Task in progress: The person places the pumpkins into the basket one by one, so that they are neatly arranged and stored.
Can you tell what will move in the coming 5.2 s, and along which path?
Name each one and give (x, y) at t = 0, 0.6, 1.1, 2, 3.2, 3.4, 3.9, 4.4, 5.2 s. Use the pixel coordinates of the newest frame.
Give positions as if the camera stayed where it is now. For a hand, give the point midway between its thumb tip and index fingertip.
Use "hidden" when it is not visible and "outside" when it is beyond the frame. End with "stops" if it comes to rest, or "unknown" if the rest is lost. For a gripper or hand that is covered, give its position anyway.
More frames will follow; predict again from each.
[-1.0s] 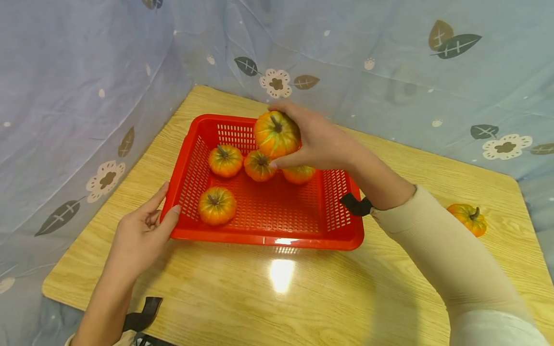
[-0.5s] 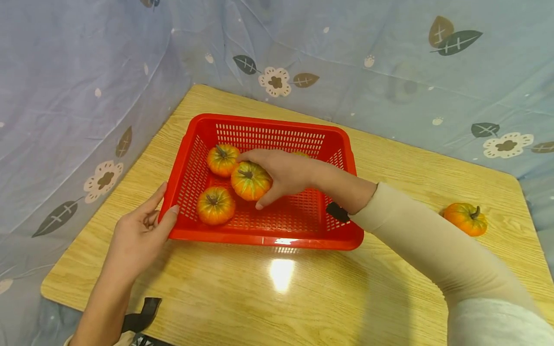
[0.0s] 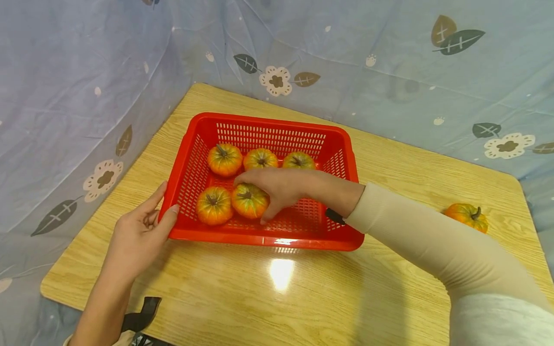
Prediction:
right hand: (247, 204) (253, 212) (250, 211) (266, 136) (500, 167) (499, 189) (488, 206) (471, 209) (473, 213)

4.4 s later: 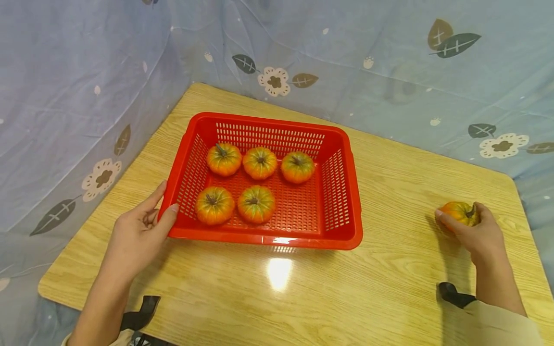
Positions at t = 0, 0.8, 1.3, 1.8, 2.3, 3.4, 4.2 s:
small orange pumpkin: (459, 217) (462, 217) (441, 173) (366, 159) (309, 185) (293, 204) hidden
right hand: (467, 209) (469, 212) (441, 167) (360, 159) (303, 187) (290, 208) unknown

